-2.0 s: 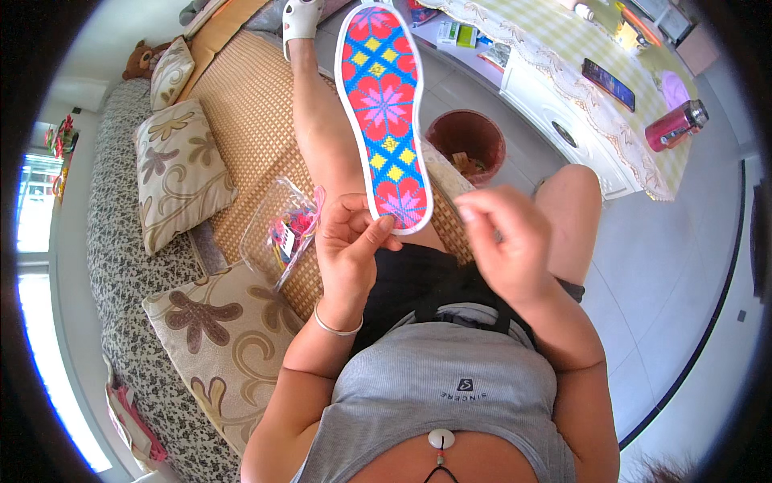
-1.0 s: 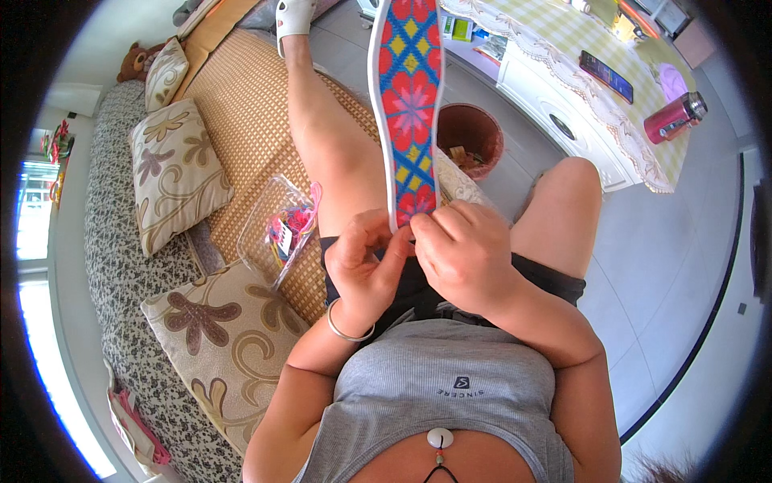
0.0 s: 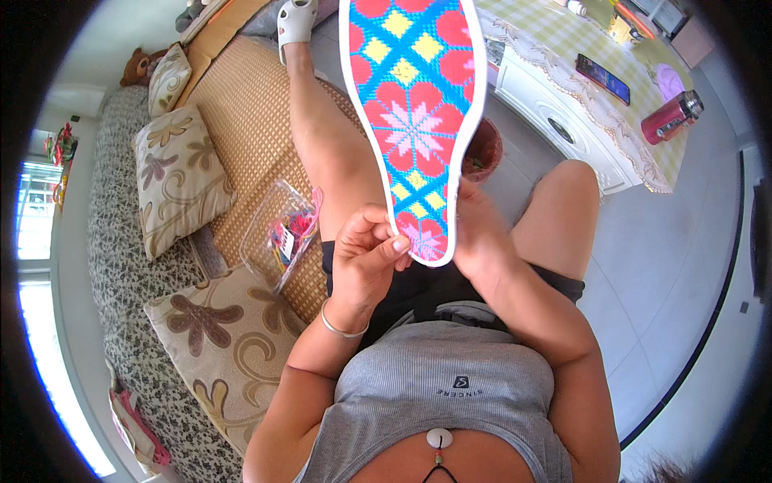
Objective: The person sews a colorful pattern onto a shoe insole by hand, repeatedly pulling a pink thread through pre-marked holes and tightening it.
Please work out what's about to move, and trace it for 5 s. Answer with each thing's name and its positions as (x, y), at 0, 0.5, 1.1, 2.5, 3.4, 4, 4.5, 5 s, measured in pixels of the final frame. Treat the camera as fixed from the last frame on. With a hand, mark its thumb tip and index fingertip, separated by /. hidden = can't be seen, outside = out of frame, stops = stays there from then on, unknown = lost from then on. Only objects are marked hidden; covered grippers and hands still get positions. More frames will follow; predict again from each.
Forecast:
colorful embroidered shoe insole: (413, 130) (162, 172) (328, 127) (393, 115) (413, 114) (306, 114) (371, 112) (387, 117)
sewing needle with pink thread: (626, 224) (697, 228) (392, 224) (419, 228) (416, 219) (656, 153) (406, 215) (403, 221)
left hand: (400, 235)/(394, 219) (214, 212)/(212, 196) (356, 203)/(388, 195) (390, 228)/(401, 210) (391, 218)/(383, 201) (327, 193)/(321, 183) (385, 223)/(376, 204) (394, 231)/(382, 216)
right hand: (446, 188)/(439, 187) (695, 222)/(693, 229) (415, 228)/(415, 222) (415, 235)/(413, 228) (472, 238)/(465, 216) (657, 182)/(663, 169) (424, 227)/(423, 213) (419, 243)/(421, 228)

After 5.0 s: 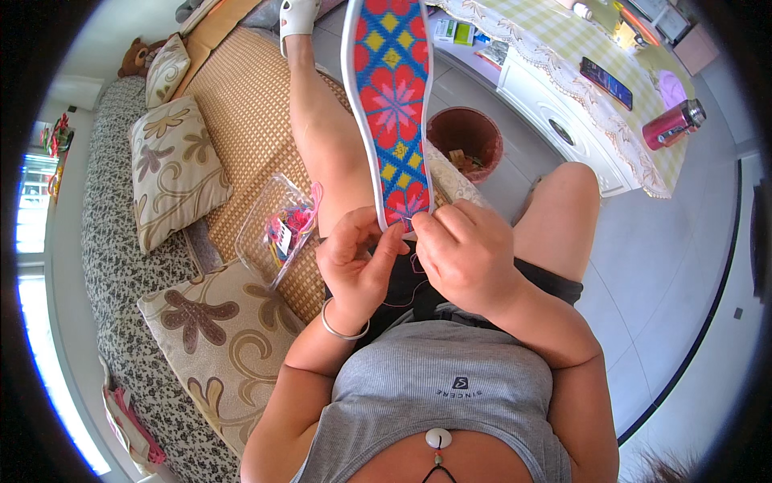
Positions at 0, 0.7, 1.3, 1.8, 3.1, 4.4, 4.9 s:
colorful embroidered shoe insole: (394, 111) (414, 126) (418, 121) (443, 128) (316, 128) (398, 114) (326, 97)
sewing needle with pink thread: (409, 219) (410, 227) (420, 240) hidden (381, 222) (417, 227) (622, 169)
left hand: (398, 229)/(386, 212) (398, 231)/(389, 218) (411, 232)/(408, 218) (422, 231)/(418, 221) (345, 200)/(379, 192) (399, 226)/(392, 208) (329, 194)/(320, 186)
right hand: (424, 242)/(427, 226) (428, 229)/(439, 220) (444, 204)/(425, 209) (448, 196)/(433, 193) (403, 228)/(405, 221) (449, 204)/(442, 189) (660, 200)/(658, 170)

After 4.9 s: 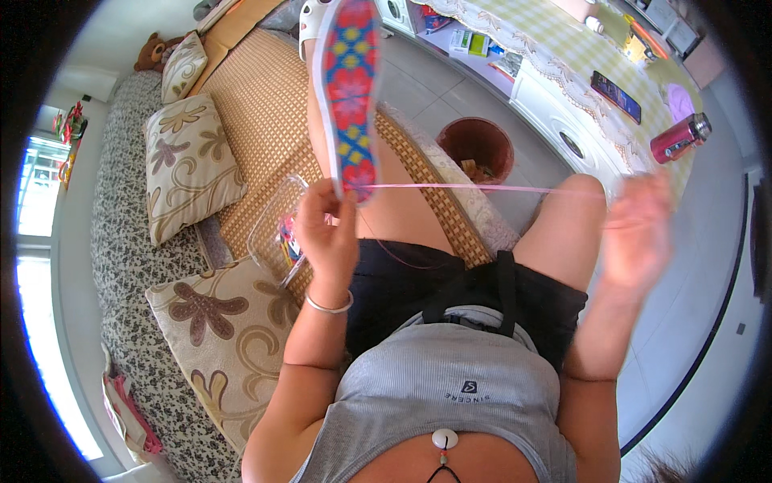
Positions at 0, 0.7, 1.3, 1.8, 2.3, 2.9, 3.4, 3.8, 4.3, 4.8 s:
colorful embroidered shoe insole: (350, 100) (391, 106) (407, 113) (412, 115) (428, 119) (429, 124) (223, 126) (372, 102) (436, 116) (436, 120)
sewing needle with pink thread: (630, 181) (483, 208) (429, 216) (428, 219) (434, 229) (606, 212) (661, 207) (645, 193) hidden hidden
left hand: (348, 194)/(339, 186) (395, 207)/(388, 194) (409, 222)/(399, 206) (413, 226)/(402, 211) (418, 228)/(407, 218) (427, 228)/(422, 213) (255, 194)/(253, 189) (368, 195)/(364, 189) (426, 222)/(421, 209) (432, 225)/(434, 210)
right hand: (665, 211)/(664, 183) (498, 211)/(503, 200) (449, 224)/(447, 216) (445, 236)/(450, 227) (441, 235)/(448, 231) (455, 217)/(442, 207) (667, 211)/(668, 211) (644, 203)/(643, 191) (473, 213)/(468, 213) (474, 225)/(470, 225)

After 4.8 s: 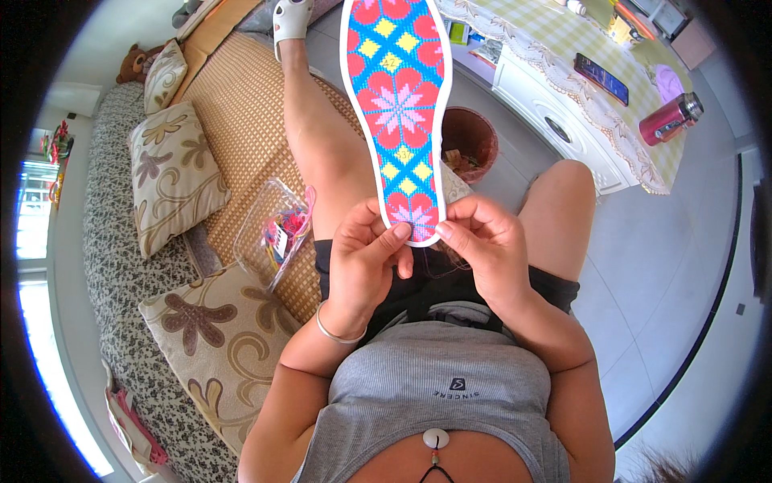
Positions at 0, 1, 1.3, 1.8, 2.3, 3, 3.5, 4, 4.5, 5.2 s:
colorful embroidered shoe insole: (399, 116) (324, 147) (324, 148) (339, 138) (442, 134) (413, 129) (287, 100) (290, 111) (348, 110) (395, 124)
sewing needle with pink thread: hidden (388, 236) (388, 240) (399, 237) hidden hidden (616, 188) (669, 181) (402, 218) (403, 227)
left hand: (403, 225)/(404, 209) (365, 219)/(400, 208) (365, 221)/(400, 209) (382, 232)/(403, 214) (412, 242)/(410, 227) (409, 240)/(403, 226) (324, 188)/(317, 189) (327, 193)/(320, 189) (379, 229)/(370, 218) (391, 238)/(378, 234)
right hand: (446, 222)/(443, 222) (411, 240)/(408, 232) (410, 243)/(408, 237) (417, 240)/(415, 232) (440, 230)/(429, 226) (456, 214)/(448, 208) (626, 222)/(622, 203) (668, 205)/(672, 188) (421, 233)/(421, 222) (416, 245)/(421, 233)

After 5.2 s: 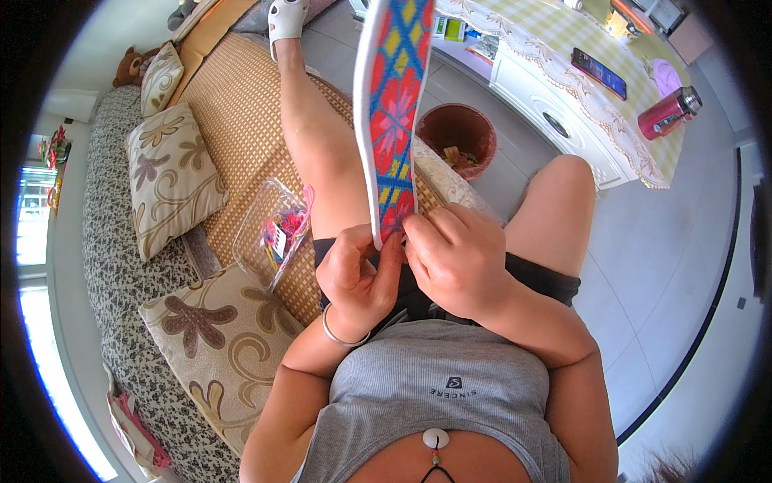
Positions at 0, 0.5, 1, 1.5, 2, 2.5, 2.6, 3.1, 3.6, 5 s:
colorful embroidered shoe insole: (392, 121) (321, 127) (288, 109) (253, 122) (304, 132) (305, 134) (307, 133) (334, 123) (380, 115) (340, 108)
sewing needle with pink thread: (402, 225) (382, 220) (525, 141) (638, 160) (370, 236) (367, 236) (367, 236) (383, 235) hidden (403, 215)
left hand: (390, 235)/(377, 232) (374, 230)/(363, 221) (329, 216)/(323, 192) (284, 213)/(296, 183) (343, 207)/(370, 215) (342, 207)/(370, 216) (342, 206)/(371, 216) (359, 223)/(374, 220) (386, 233)/(376, 218) (374, 220)/(364, 209)
right hand: (415, 242)/(420, 230) (428, 213)/(430, 205) (553, 149)/(549, 146) (636, 175)/(637, 160) (392, 241)/(393, 234) (389, 247)/(392, 238) (391, 245)/(394, 238) (399, 243)/(399, 236) (422, 217)/(415, 209) (423, 224)/(422, 213)

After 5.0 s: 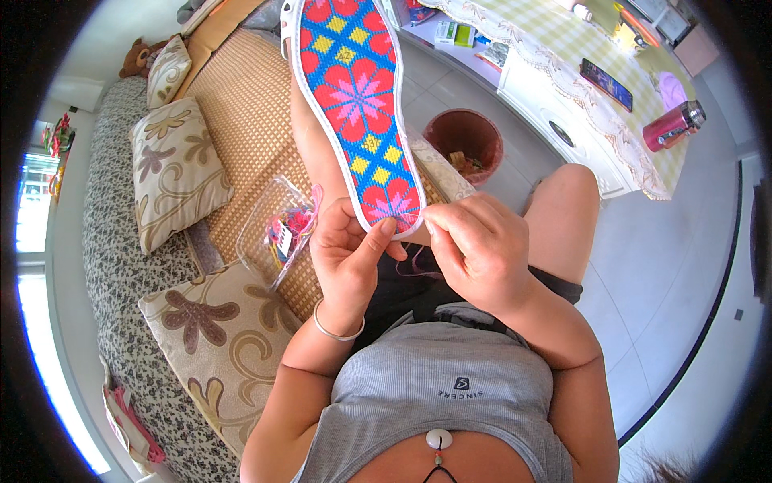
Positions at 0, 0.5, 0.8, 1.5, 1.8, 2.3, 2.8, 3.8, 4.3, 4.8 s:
colorful embroidered shoe insole: (359, 107) (361, 109) (399, 126) (379, 125) (396, 138) (162, 160) (320, 121) (385, 115) (378, 112) (410, 113)
sewing needle with pink thread: (419, 216) (412, 217) (409, 225) (621, 222) (659, 223) (694, 224) (390, 230) (415, 229) (407, 226) (413, 223)
left hand: (389, 221)/(379, 209) (391, 226)/(382, 216) (399, 234)/(390, 227) (398, 238)/(392, 214) (397, 242)/(396, 217) (217, 200)/(218, 191) (346, 200)/(377, 208) (385, 228)/(396, 216) (399, 230)/(388, 214) (409, 230)/(400, 218)
right hand: (437, 226)/(438, 215) (433, 233)/(435, 222) (425, 243)/(432, 235) (431, 227)/(416, 222) (479, 167)/(470, 163) (690, 220)/(692, 219) (419, 233)/(419, 225) (421, 236)/(417, 231) (438, 224)/(441, 205) (434, 230)/(437, 218)

